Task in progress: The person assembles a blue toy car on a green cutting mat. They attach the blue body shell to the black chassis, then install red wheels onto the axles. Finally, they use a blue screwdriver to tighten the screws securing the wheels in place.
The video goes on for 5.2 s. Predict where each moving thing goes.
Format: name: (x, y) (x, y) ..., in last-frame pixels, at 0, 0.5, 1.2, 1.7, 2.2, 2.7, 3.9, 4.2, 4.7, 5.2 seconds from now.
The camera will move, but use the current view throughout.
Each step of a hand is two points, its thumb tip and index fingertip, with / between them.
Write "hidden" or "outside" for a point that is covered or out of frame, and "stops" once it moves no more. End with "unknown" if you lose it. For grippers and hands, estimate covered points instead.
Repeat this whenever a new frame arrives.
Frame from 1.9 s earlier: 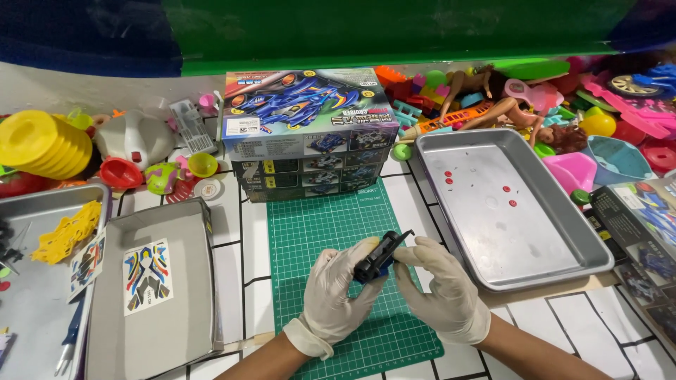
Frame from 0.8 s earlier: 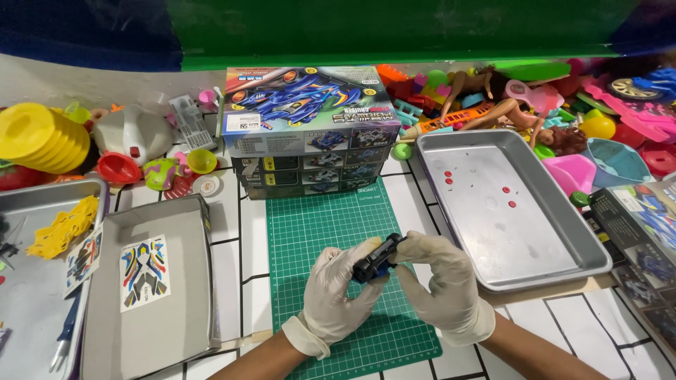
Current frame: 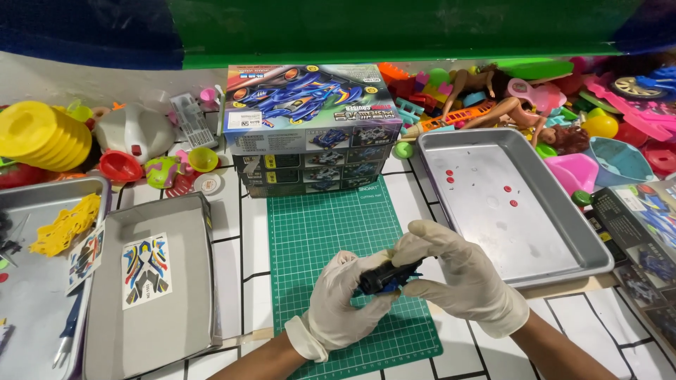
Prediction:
blue toy car: (389, 278) (387, 281) (359, 252) (361, 255) (367, 261) (367, 264) (361, 250) (356, 244) (349, 238) (348, 234)
small red wheel: (513, 204) (513, 204) hidden hidden (409, 220) (403, 226) (387, 202) (376, 196) (350, 187) (347, 185)
small red wheel: (507, 189) (507, 189) (507, 189) (507, 189) (507, 189) (507, 189) (507, 189) (477, 198) (424, 215) (391, 260)
left hand: (393, 288)/(389, 257) (390, 291)/(389, 261) (369, 236)/(365, 230) (371, 240)/(367, 231) (380, 245)/(372, 238) (380, 246)/(377, 243) (362, 228)/(371, 230) (357, 232)/(364, 227) (356, 223)/(349, 215) (350, 217)/(344, 214)
right hand: (405, 292)/(416, 225) (394, 286)/(408, 267) (512, 196)/(511, 208) (493, 189)/(486, 184) (408, 226)/(403, 214) (403, 234)/(400, 213) (524, 183)/(516, 181) (511, 191)/(503, 190) (420, 224)/(418, 207) (396, 268)/(385, 254)

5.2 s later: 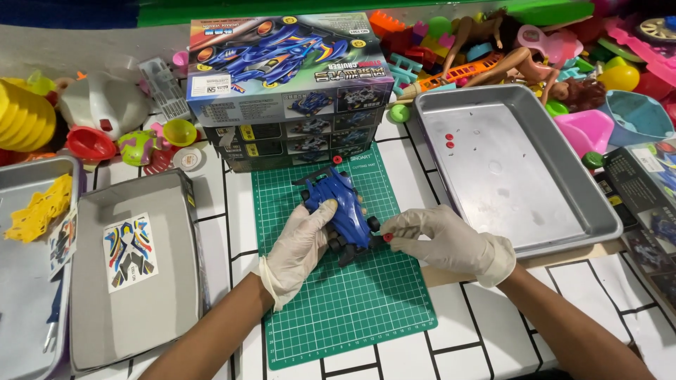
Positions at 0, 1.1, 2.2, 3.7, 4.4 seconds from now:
blue toy car: (340, 212) (339, 215) (352, 246) (361, 295) (364, 297)
small red wheel: (337, 159) (339, 158) (392, 196) (428, 290) (431, 288)
small red wheel: (388, 237) (383, 243) (368, 308) (327, 360) (331, 360)
small red wheel: (450, 145) (450, 145) hidden (389, 234) hidden
left hand: (341, 194)/(337, 190) (342, 196)/(336, 190) (365, 226)/(370, 220) (385, 288)/(386, 282) (384, 289)/(386, 286)
right hand: (393, 245)/(382, 231) (387, 251)/(380, 238) (451, 145)/(449, 143) (387, 241)/(385, 231) (392, 229)/(391, 228)

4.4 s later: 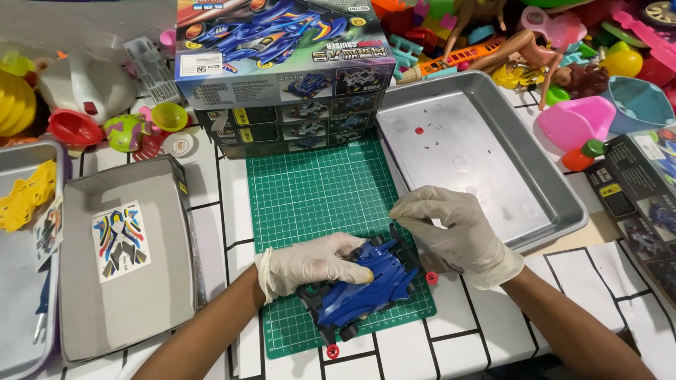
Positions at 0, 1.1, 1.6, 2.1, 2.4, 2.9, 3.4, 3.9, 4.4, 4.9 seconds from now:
blue toy car: (364, 287) (363, 291) (363, 290) (365, 271) (362, 242) (350, 215) (344, 205) (346, 205) (347, 205) (348, 210)
small red wheel: (432, 278) (431, 291) (430, 285) (426, 243) (386, 185) (355, 156) (345, 150) (341, 151) (342, 151) (353, 154)
small red wheel: (332, 350) (326, 353) (330, 353) (356, 339) (399, 295) (398, 247) (396, 238) (394, 230) (393, 231) (397, 242)
small red wheel: hidden (397, 233) (392, 229) (378, 208) (326, 192) (301, 178) (296, 173) (292, 173) (294, 172) (302, 171)
small red wheel: (419, 131) (419, 131) (419, 131) (419, 131) (416, 139) (410, 153) (372, 244) (351, 260) (350, 260) (345, 266)
left hand: (385, 279)/(387, 276) (383, 289)/(379, 286) (383, 285)/(382, 282) (391, 268)/(395, 262) (376, 227)/(378, 215) (361, 211)/(354, 192) (346, 203)/(355, 188) (344, 199)/(352, 184) (344, 200)/(352, 185) (349, 203)/(349, 195)
right hand: (393, 218)/(393, 217) (396, 237)/(394, 225) (394, 231)/(396, 223) (429, 131)/(424, 122) (419, 134)/(415, 129) (411, 158)/(411, 146) (376, 255)/(367, 235) (353, 265)/(347, 253) (350, 267)/(345, 254) (418, 180)/(424, 186)

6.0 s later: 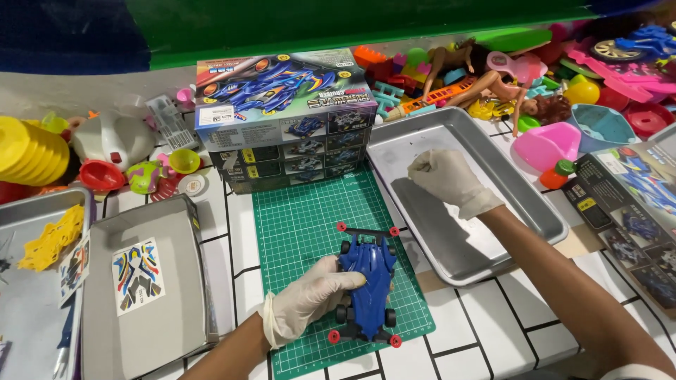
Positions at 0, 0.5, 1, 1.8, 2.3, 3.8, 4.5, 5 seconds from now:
blue toy car: (367, 285) (366, 282) (366, 281) (366, 282) (367, 282) (368, 282) (368, 281) (365, 271)
small red wheel: (394, 231) (394, 232) (393, 231) (392, 233) (394, 231) (395, 231) (393, 229) (386, 219)
small red wheel: (395, 341) (393, 339) (393, 337) (393, 339) (393, 338) (394, 338) (397, 334) (399, 324)
tiny dark screw: (469, 173) (469, 173) (469, 173) (469, 173) (469, 173) (469, 173) (469, 173) (447, 197)
right hand: (415, 172)/(411, 179) (396, 230)/(396, 230) (396, 233)/(394, 232) (397, 234)/(401, 235) (399, 230)/(395, 228) (405, 225)/(395, 226) (400, 227)/(397, 229) (484, 170)/(478, 172)

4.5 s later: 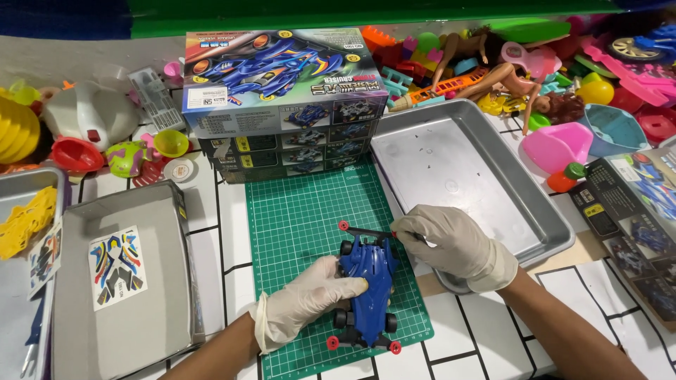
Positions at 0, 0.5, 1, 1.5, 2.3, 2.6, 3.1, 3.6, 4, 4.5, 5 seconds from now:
blue toy car: (367, 287) (364, 277) (360, 272) (344, 246) stops
small red wheel: (395, 233) (389, 222) (383, 214) (352, 188) stops
small red wheel: (395, 346) (397, 335) (397, 325) (390, 284) stops
small red wheel: (343, 225) (333, 220) (327, 217) (301, 204) stops
small red wheel: (333, 343) (333, 337) (334, 331) (334, 305) stops
tiny dark screw: (392, 226) (389, 221) (383, 213) (352, 187) stops
tiny dark screw: (477, 173) (453, 199) (425, 229) (394, 262) (387, 281) hidden hidden hidden hidden hidden hidden
left hand: (370, 282)/(383, 278) (364, 274)/(378, 261) (361, 267)/(377, 256) (343, 241)/(356, 232) (341, 241)/(355, 230) (339, 241)/(355, 230) (340, 242)/(353, 228) (340, 243)/(351, 232) (341, 243)/(352, 236) (339, 242)/(349, 230) (339, 240)/(350, 227)
right hand: (402, 230)/(399, 232) (490, 170)/(483, 171) (484, 174)/(479, 176) (407, 261)/(405, 263) (393, 280)/(385, 282) (393, 283)/(385, 284) (392, 282)/(389, 284) (391, 274)/(394, 281) (387, 278)/(392, 285) (393, 274)/(389, 277) (394, 275)/(392, 282)

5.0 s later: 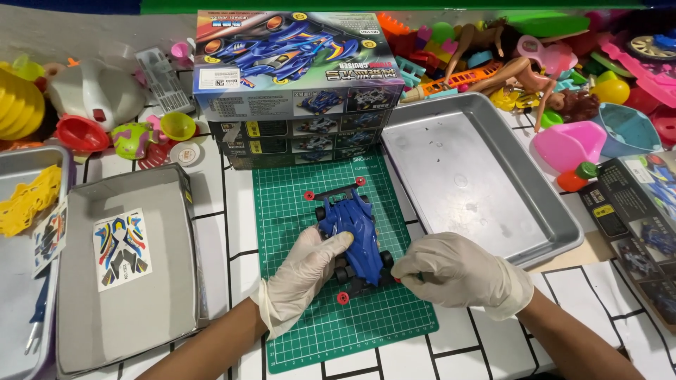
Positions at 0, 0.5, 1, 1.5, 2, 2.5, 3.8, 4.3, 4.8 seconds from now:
blue toy car: (353, 239) (354, 239) (353, 239) (353, 238) (352, 236) (351, 235) (371, 297) (367, 307) (363, 304)
small red wheel: (360, 182) (360, 182) (360, 181) (358, 181) (356, 179) (353, 177) (420, 251) (419, 272) (419, 279)
small red wheel: (398, 280) (398, 282) (398, 280) (396, 276) (398, 272) (395, 270) (383, 367) outside (352, 377)
small red wheel: (308, 195) (309, 195) (309, 195) (307, 195) (306, 195) (304, 195) (366, 224) (369, 233) (374, 235)
small red wheel: (343, 298) (343, 298) (344, 298) (346, 298) (346, 295) (346, 295) (319, 337) (306, 332) (301, 323)
tiny dark screw: (360, 180) (360, 181) (360, 180) (358, 180) (356, 178) (353, 176) (420, 250) (419, 271) (419, 278)
tiny dark screw: hidden hidden hidden hidden (398, 271) hidden (383, 367) outside (352, 377)
left hand: (350, 232)/(360, 219) (351, 232)/(362, 221) (350, 233)/(362, 224) (350, 234)/(356, 221) (350, 232)/(355, 227) (346, 232)/(347, 228) (378, 290)/(395, 283) (371, 298)/(394, 292) (374, 295)/(383, 298)
right hand: (404, 269)/(402, 276) (403, 271)/(399, 278) (404, 268)/(398, 273) (401, 271)/(405, 276) (410, 263)/(392, 255) (400, 266)/(386, 259) (460, 150)/(442, 148) (435, 155)/(445, 171) (403, 200)/(402, 170)

